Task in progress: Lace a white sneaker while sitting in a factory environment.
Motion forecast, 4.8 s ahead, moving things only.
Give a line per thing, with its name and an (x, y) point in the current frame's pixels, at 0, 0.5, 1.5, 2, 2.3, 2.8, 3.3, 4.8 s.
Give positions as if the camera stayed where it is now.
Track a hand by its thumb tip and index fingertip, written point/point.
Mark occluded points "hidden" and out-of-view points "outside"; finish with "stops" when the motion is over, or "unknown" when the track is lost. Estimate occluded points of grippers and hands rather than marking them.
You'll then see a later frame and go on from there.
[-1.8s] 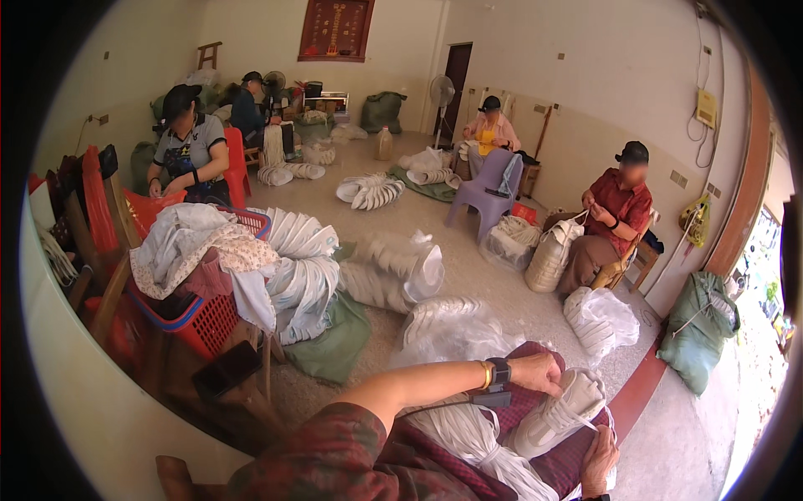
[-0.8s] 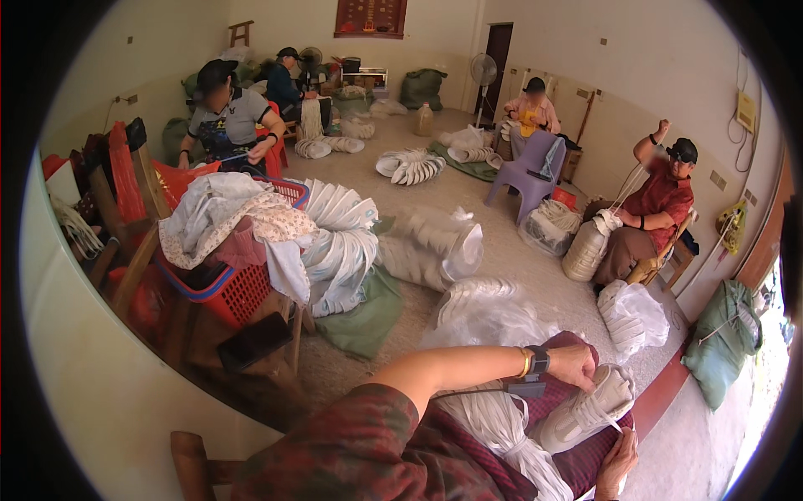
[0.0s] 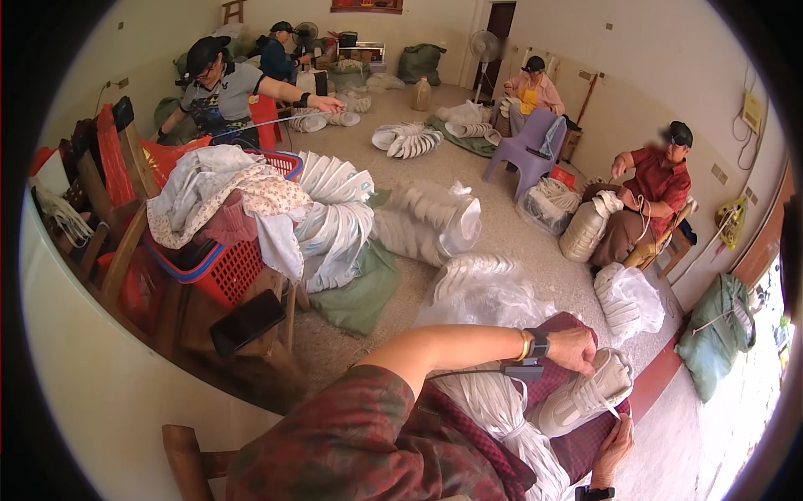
white shoelace: (602, 397) (590, 380) (588, 376) (587, 385) (593, 380) (588, 381) (589, 382) (592, 388)
left hand: (590, 376)/(583, 366) (556, 197)/(563, 144) (571, 171)/(554, 100) (566, 160)/(544, 92) (526, 136)/(484, 76) (588, 242)/(576, 233) unknown
right hand: (622, 423)/(621, 418) (623, 421)/(620, 417) (621, 423)/(621, 417) (621, 426)/(619, 421) (626, 423)/(624, 419) (617, 420)/(615, 418) (618, 421)/(616, 417) (626, 440)/(638, 416)

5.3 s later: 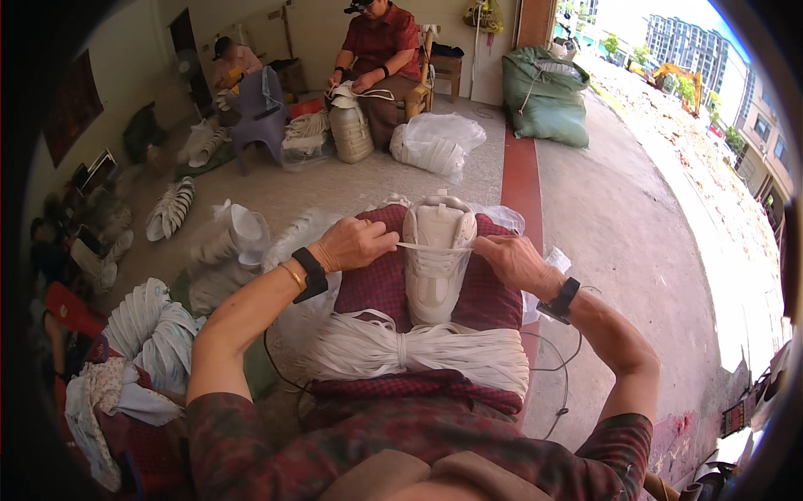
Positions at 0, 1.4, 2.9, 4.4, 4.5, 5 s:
white sneaker: (437, 259) (437, 259) (437, 259) (435, 274) stops
white shoelace: (435, 249) (452, 263) (434, 266) (420, 278) stops
left hand: (390, 248)/(388, 241) (138, 193)/(136, 173) (385, 245)/(385, 240) (405, 247)/(412, 232) (415, 251)/(418, 232) (404, 252)/(408, 242)
right hand: (486, 254)/(479, 247) (678, 232)/(675, 223) (460, 252)/(468, 243) (430, 232)/(433, 217) (428, 234)/(432, 216) (424, 237)/(421, 225)

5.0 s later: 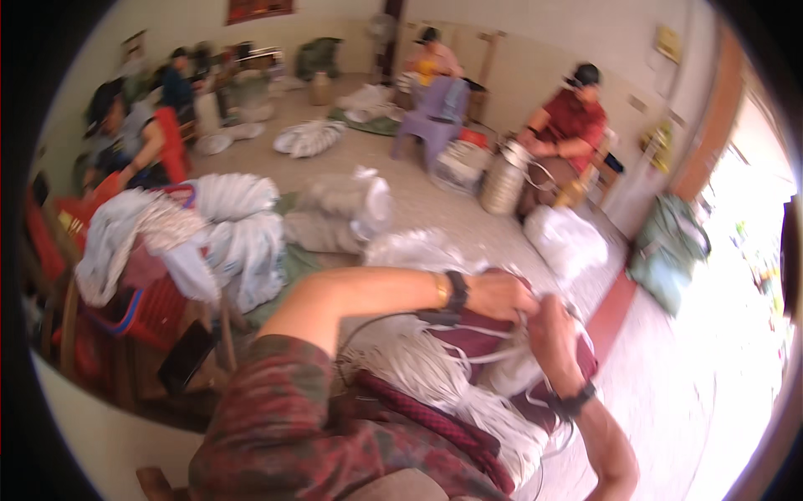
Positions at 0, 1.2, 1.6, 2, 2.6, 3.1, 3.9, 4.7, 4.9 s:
white sneaker: (521, 357) (522, 355) (523, 362) (523, 332) (543, 348) (536, 347) stops
white shoelace: (508, 351) (538, 354) (536, 363) (523, 310) (549, 327) (556, 349) (526, 345) stops
left hand: (514, 321)/(521, 316) (552, 320)/(553, 319) (559, 342)/(552, 336) (504, 246)/(501, 242) (511, 209)/(508, 208) (551, 309)/(556, 296) (546, 318)/(550, 313) (529, 325)/(550, 311) (534, 326)/(558, 306)
right hand: (536, 320)/(541, 310) (555, 354)/(564, 327) (560, 358)/(570, 344) (558, 349)/(559, 339) (549, 269)/(538, 274) (619, 342)/(605, 340) (547, 338)/(551, 338) (539, 338)/(546, 342) (547, 336)/(546, 337)

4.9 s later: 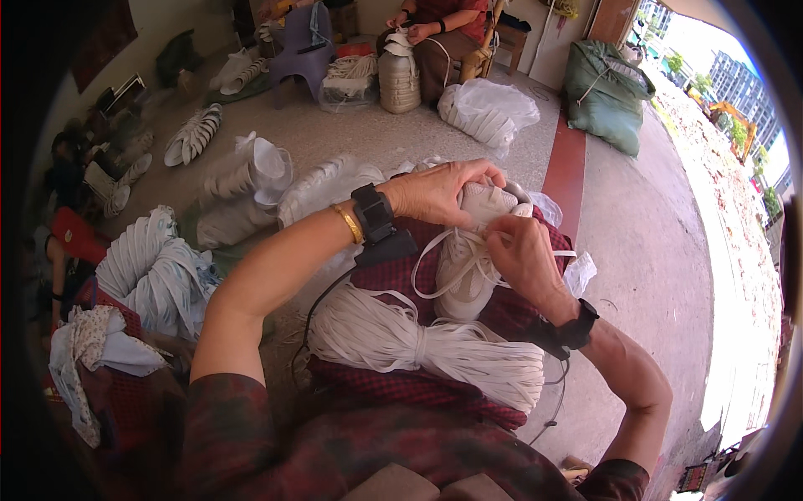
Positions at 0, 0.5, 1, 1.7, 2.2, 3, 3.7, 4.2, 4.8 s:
white shoelace: (470, 258) (467, 261) (481, 257) (446, 230) (459, 232) (477, 234) (477, 237) (502, 230) (500, 238)
left hand: (470, 229)/(491, 195) (462, 233)/(463, 226) (453, 222)/(456, 214) (231, 137)/(229, 132) (293, 163)/(291, 148) (457, 211)/(453, 206) (456, 216)/(451, 211) (448, 224)/(436, 233) (452, 223)/(448, 203)
right hand: (491, 236)/(491, 235) (487, 245)/(490, 241) (526, 224)/(517, 205) (514, 224)/(510, 212) (516, 253)/(526, 240) (508, 224)/(503, 220) (498, 235)/(497, 229) (595, 210)/(602, 238) (622, 236)/(608, 238)

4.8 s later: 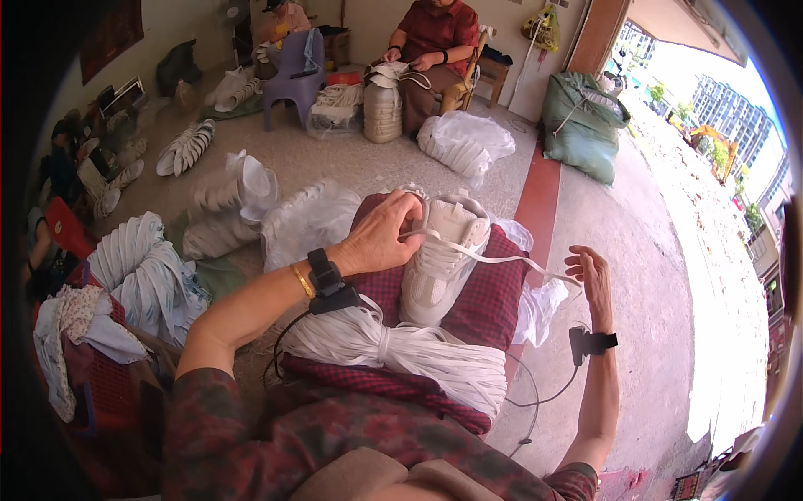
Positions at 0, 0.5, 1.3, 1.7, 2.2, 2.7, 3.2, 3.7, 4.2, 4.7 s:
white shoelace: (464, 250) (446, 247) (507, 123) (372, 223) (415, 238) (416, 235) (431, 242) (431, 240) (436, 245) (439, 243)
left hand: (419, 235)/(415, 217) (408, 229)/(400, 232) (461, 102)/(459, 162) (162, 137)/(171, 134) (410, 208)/(407, 220) (406, 206)/(410, 205) (422, 236)/(421, 234) (419, 227)/(418, 224) (424, 233)/(418, 233) (428, 238)/(425, 234)
right hand: (584, 247)/(571, 251) (479, 249)/(490, 260) (622, 171)/(581, 215) (472, 229)/(468, 218) (464, 225)/(462, 209) (457, 226)/(459, 207) (455, 222)/(452, 207) stops

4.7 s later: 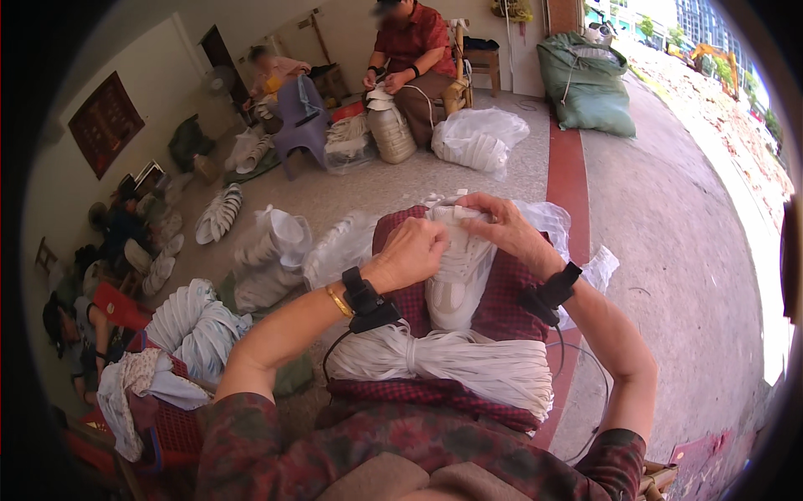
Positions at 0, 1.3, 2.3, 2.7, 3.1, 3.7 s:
white shoelace: (454, 247) (442, 258) (417, 257) (460, 250) (428, 248) (427, 246)
left hand: (442, 245)/(438, 241) (465, 244)/(459, 243) (458, 243)/(451, 242) (439, 248)/(433, 253) (418, 244)/(420, 249) (366, 223)/(374, 246)
right hand: (464, 225)/(459, 209) (484, 244)/(472, 229) (473, 239)/(471, 227) (562, 236)/(558, 231) (565, 249)/(564, 245) (540, 238)/(543, 238)

